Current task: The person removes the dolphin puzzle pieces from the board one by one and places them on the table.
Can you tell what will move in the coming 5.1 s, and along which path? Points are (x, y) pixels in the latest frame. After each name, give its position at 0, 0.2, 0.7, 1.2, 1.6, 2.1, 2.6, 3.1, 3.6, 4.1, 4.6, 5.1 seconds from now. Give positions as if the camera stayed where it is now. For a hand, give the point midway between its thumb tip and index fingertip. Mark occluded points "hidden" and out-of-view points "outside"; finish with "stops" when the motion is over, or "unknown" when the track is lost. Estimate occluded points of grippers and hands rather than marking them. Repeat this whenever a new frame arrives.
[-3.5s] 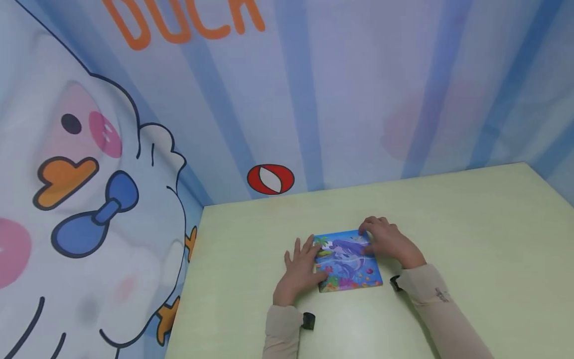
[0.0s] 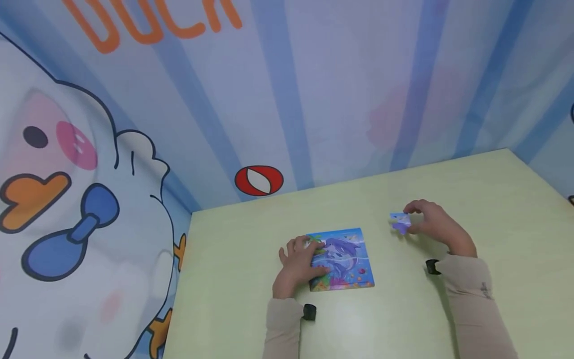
blue corner puzzle piece with sky and small fish: (400, 221) (404, 222) (415, 225) stops
right hand: (395, 217) (399, 218) (409, 222) (411, 225) (409, 220) (393, 215) (383, 215) (371, 218) (357, 224) (344, 235) stops

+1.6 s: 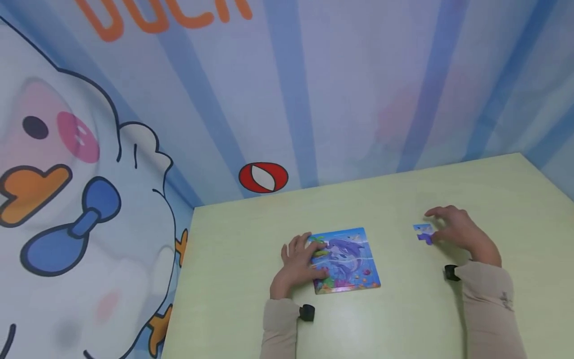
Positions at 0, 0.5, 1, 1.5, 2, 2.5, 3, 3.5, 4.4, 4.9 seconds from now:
right hand: (415, 222) (399, 217) (389, 217) (376, 219) (362, 225) (348, 235) stops

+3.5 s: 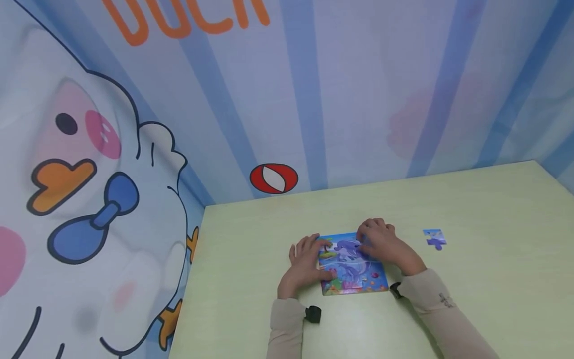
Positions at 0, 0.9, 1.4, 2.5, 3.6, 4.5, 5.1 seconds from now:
edge puzzle piece with purple dolphin back: (347, 243) (348, 243) (347, 243) (359, 238) (397, 227) (408, 236) (409, 239)
right hand: (353, 240) (352, 241) (352, 239) (364, 234) (401, 224) (410, 232) (410, 234)

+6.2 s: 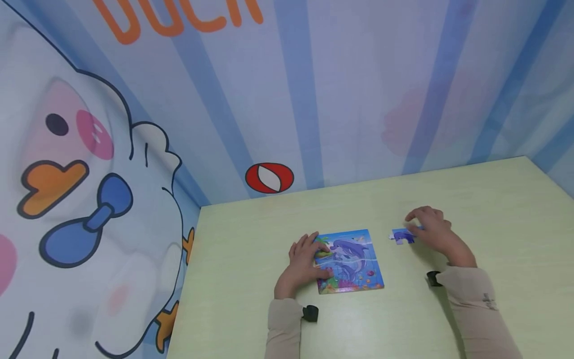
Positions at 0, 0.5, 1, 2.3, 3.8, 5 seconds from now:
corner puzzle piece with palm tree: (326, 243) (326, 243) (326, 243) (326, 243) (329, 243) (370, 224)
right hand: (398, 221) (383, 223) (365, 226) (331, 245) (334, 242) (371, 226)

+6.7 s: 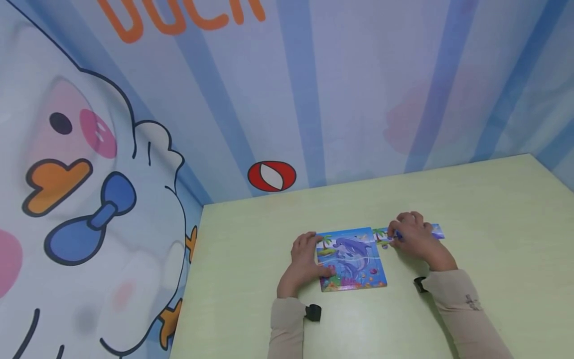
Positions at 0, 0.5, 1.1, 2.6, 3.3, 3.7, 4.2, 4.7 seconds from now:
blue and purple side puzzle piece with tabs: (369, 257) (369, 257) (369, 257) (366, 254) (367, 248) (377, 246) (393, 243) (414, 244)
right hand: (382, 235) (380, 234) (366, 246) (362, 252) (367, 244) (375, 242) (391, 242) (409, 242)

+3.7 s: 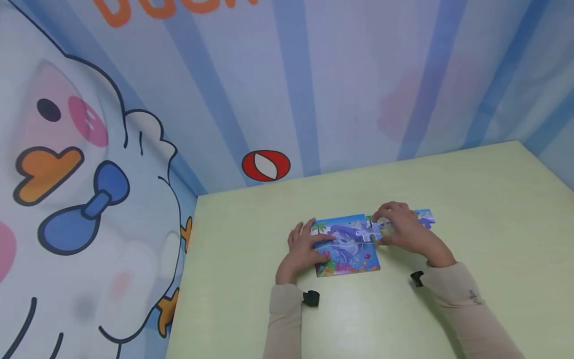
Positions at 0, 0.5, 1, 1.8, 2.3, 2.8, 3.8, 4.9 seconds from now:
blue and purple side puzzle piece with tabs: (370, 232) (385, 229) (405, 229) (431, 240) (437, 241) (435, 242) stops
right hand: (368, 229) (383, 228) (401, 228) (424, 236) (428, 238) (428, 238) (403, 222) (362, 231)

